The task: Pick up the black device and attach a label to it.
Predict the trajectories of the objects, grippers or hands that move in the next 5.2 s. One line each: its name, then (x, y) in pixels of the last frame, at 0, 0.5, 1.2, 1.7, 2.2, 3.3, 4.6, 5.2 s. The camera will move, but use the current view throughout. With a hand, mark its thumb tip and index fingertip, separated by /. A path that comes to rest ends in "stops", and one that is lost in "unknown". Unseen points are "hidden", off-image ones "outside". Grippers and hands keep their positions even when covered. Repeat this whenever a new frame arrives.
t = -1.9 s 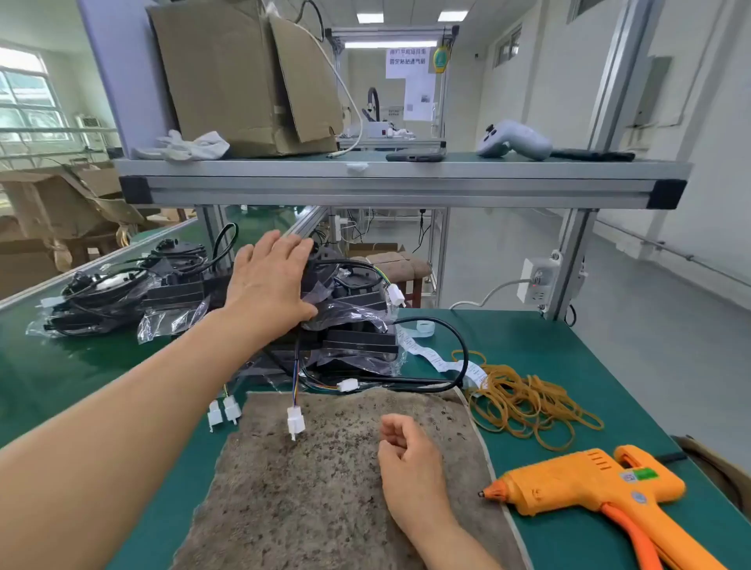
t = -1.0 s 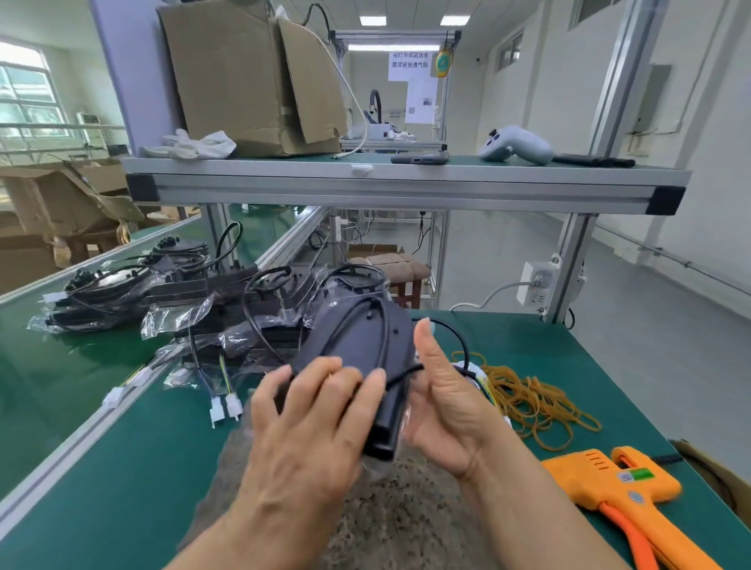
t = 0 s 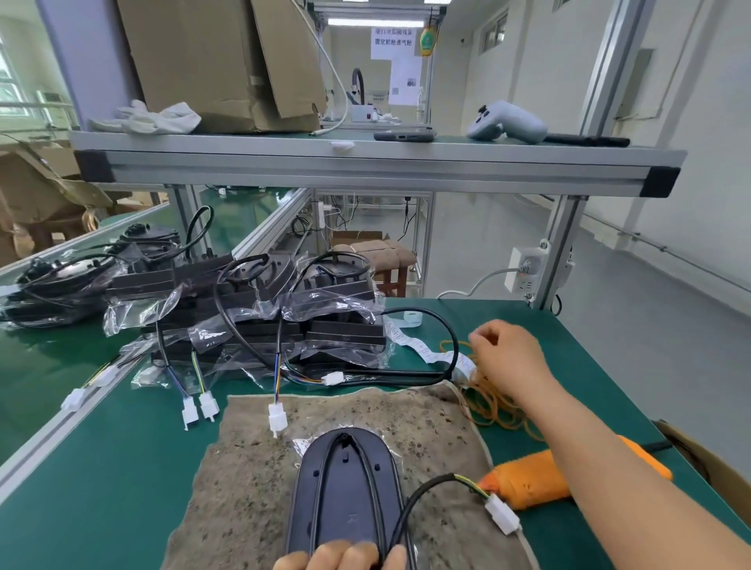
light blue label backing strip: (434, 355) (440, 336) (475, 353) (432, 370) (435, 395) (425, 399) (446, 381) (427, 395)
small white label: hidden hidden hidden hidden (434, 349) (427, 363) (364, 384) (353, 482)
right hand: (470, 335)/(468, 348) (445, 339)/(452, 344) (493, 326)/(487, 329) (481, 310)/(477, 305) (426, 357)/(420, 367) (431, 359)/(426, 365) (361, 398)/(368, 390) (387, 436)/(375, 435)

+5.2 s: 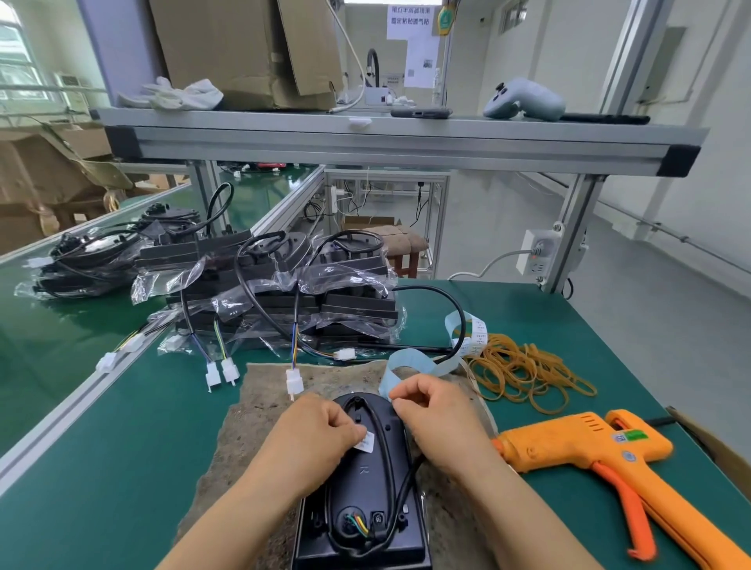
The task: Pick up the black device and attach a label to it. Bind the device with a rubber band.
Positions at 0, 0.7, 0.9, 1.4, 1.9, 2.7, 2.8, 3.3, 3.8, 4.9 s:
black device with red lens and cable: (364, 484) (364, 484) (364, 484) (364, 484) (364, 484) (364, 484) (364, 484) (364, 484) (364, 471) (360, 448)
light blue label backing strip: (437, 364) (437, 364) (437, 364) (418, 364) (410, 397) stops
small white label: (365, 442) (369, 443) (367, 444) (361, 444) (361, 444) (361, 444) (361, 444) (361, 444) (362, 443) (356, 429)
tan rubber band: hidden hidden hidden hidden hidden (391, 347) (380, 351) (288, 383) (270, 400) (316, 376)
left hand: (363, 424)/(346, 445) (365, 425)/(348, 439) (361, 422)/(337, 438) (359, 422)/(327, 415) (362, 421)/(331, 417) (414, 355)/(412, 375) (397, 363)/(396, 375) (265, 369)/(302, 361) (277, 396)/(283, 390) (342, 436)/(340, 325)
right hand: (397, 400)/(387, 398) (384, 420)/(379, 407) (383, 420)/(381, 408) (426, 376)/(418, 373) (488, 359)/(484, 367) (405, 355)/(405, 361) (391, 361)/(393, 368) (386, 385)/(426, 414) (349, 423)/(381, 363) (354, 421)/(377, 352)

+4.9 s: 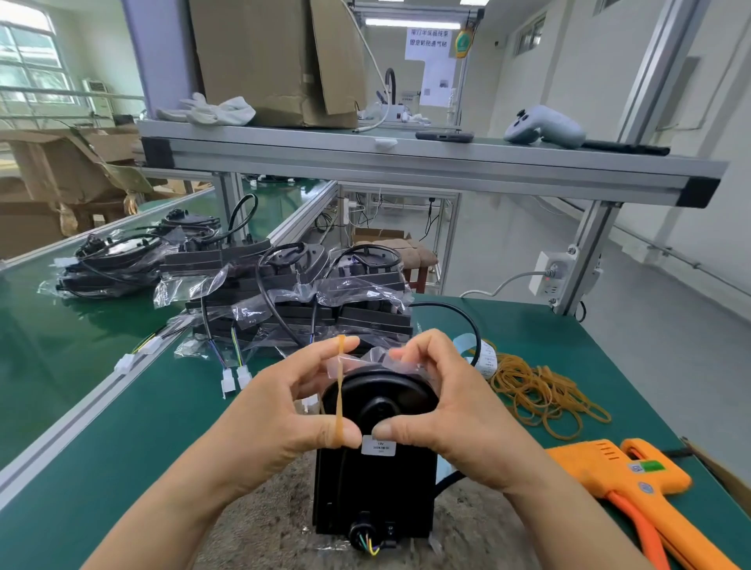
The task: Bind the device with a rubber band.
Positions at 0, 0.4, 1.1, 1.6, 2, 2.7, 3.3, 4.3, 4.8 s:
black device with red lens and cable: (375, 464) (374, 465) (376, 470) (379, 469) (379, 472) (382, 468) (388, 473) (379, 473) (378, 465)
small white label: (378, 445) (378, 450) (378, 464) (379, 460) (379, 465) (381, 460) (383, 466) (380, 465) (384, 456)
tan rubber band: (340, 390) (357, 393) (352, 407) (349, 389) (346, 390) (427, 400) (414, 442) (379, 442) (380, 432)
left hand: (366, 452)/(364, 341) (385, 447)/(376, 340) (373, 440)/(370, 372) (379, 449)/(368, 319) (378, 451)/(367, 324) (366, 440)/(371, 336) (374, 454)/(362, 332) (321, 445)/(369, 349) (262, 389)/(275, 352)
right hand: (376, 438)/(399, 369) (374, 428)/(382, 385) (338, 351)/(323, 344) (352, 359)/(368, 338) (331, 336)/(345, 321) (492, 354)/(512, 376) (456, 425)/(457, 433) (380, 452)/(374, 388) (387, 440)/(383, 369)

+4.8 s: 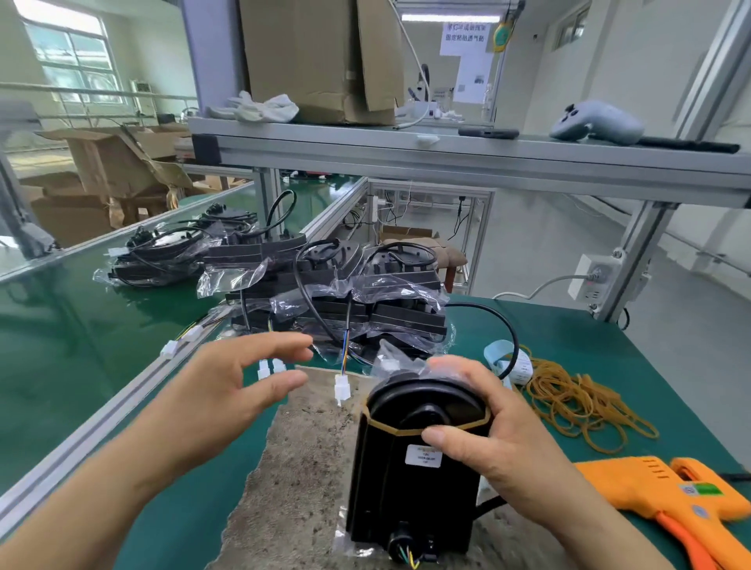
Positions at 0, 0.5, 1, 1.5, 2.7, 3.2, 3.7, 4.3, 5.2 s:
black device with red lens and cable: (419, 464) (437, 442) (428, 466) (405, 441) (477, 474) hidden hidden (444, 450) (437, 463)
small white label: (424, 456) (477, 410) (444, 409) hidden hidden hidden hidden hidden hidden
tan rubber band: (420, 431) (460, 349) (429, 375) (403, 525) hidden hidden hidden hidden (424, 547)
tan rubber band: hidden hidden hidden hidden hidden hidden hidden (350, 388) (393, 389)
left hand: (304, 381)/(317, 345) (368, 415)/(393, 364) (427, 438)/(439, 402) (399, 454)/(384, 423) (400, 386)/(403, 395) unknown
right hand: (427, 440)/(424, 369) (481, 373)/(435, 350) (448, 375)/(407, 395) (515, 379)/(459, 375) (490, 480)/(480, 409) unknown

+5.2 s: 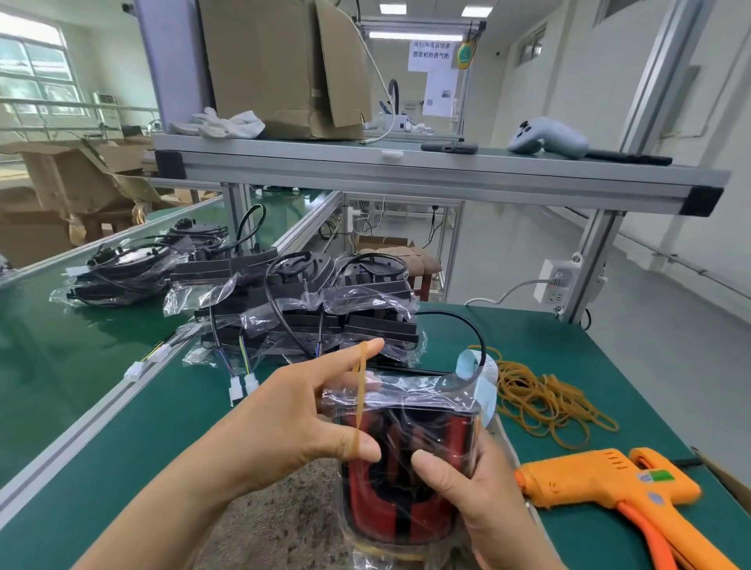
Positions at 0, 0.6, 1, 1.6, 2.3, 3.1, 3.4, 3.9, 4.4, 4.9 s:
tan rubber band: (393, 555) (395, 553) (402, 564) (414, 566) outside outside outside outside outside (397, 568)
tan rubber band: (360, 400) (358, 400) (380, 398) (442, 415) (433, 457) (429, 452) (430, 453) (433, 470) (407, 444) (399, 441)
left hand: (388, 464)/(386, 335) (388, 452)/(387, 342) (386, 440)/(391, 326) (389, 453)/(416, 335) (397, 465)/(402, 331) (388, 467)/(404, 342) (379, 460)/(394, 339) (386, 484)/(375, 339) (344, 509)/(339, 365) (309, 446)/(314, 376)
right hand: (406, 463)/(411, 400) (350, 372)/(357, 337) (396, 311)/(386, 302) (514, 350)/(498, 348) (484, 386)/(466, 383) (455, 414)/(454, 435) (483, 447)/(453, 426) (401, 490)/(411, 411) (403, 482)/(413, 411) (402, 468)/(409, 415)

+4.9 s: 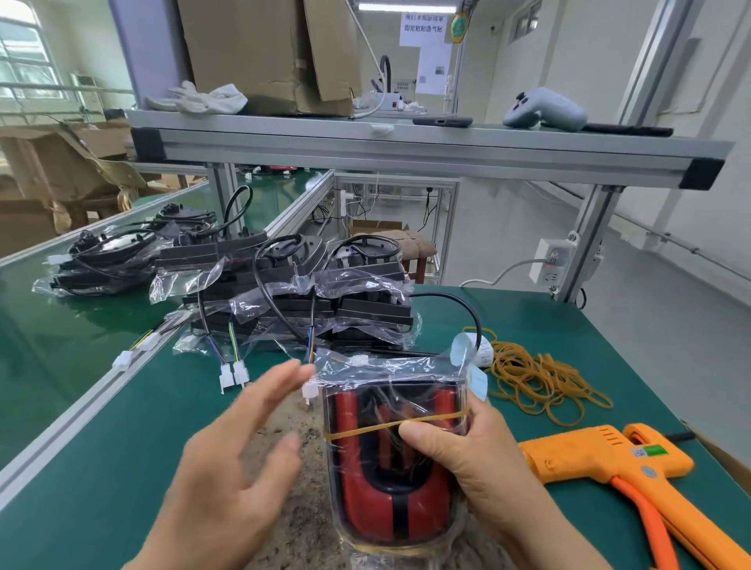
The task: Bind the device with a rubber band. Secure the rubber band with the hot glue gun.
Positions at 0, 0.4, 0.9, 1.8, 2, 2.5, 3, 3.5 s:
black device with red lens and cable: (394, 461) (354, 468) (373, 449) (372, 459) stops
tan rubber band: (393, 549) (376, 451) (363, 379) (357, 390) stops
tan rubber band: (393, 424) (363, 420) (374, 482) stops
orange hot glue gun: (613, 457) (613, 457) (613, 457) (613, 457) (616, 466) (626, 436) (598, 410) (579, 409)
left hand: (301, 432)/(304, 360) (310, 403)/(349, 425) (335, 445)/(327, 409) (334, 440)/(332, 420) (333, 441)/(331, 420) (334, 443)/(330, 416) (336, 444)/(328, 416) (330, 454)/(331, 424)
right hand: (397, 451)/(403, 397) (354, 478)/(361, 419) (468, 495)/(436, 421) (657, 527)/(685, 515) (649, 531)/(671, 528) (656, 528)/(630, 499) (609, 491)/(566, 446) (606, 505)/(560, 471)

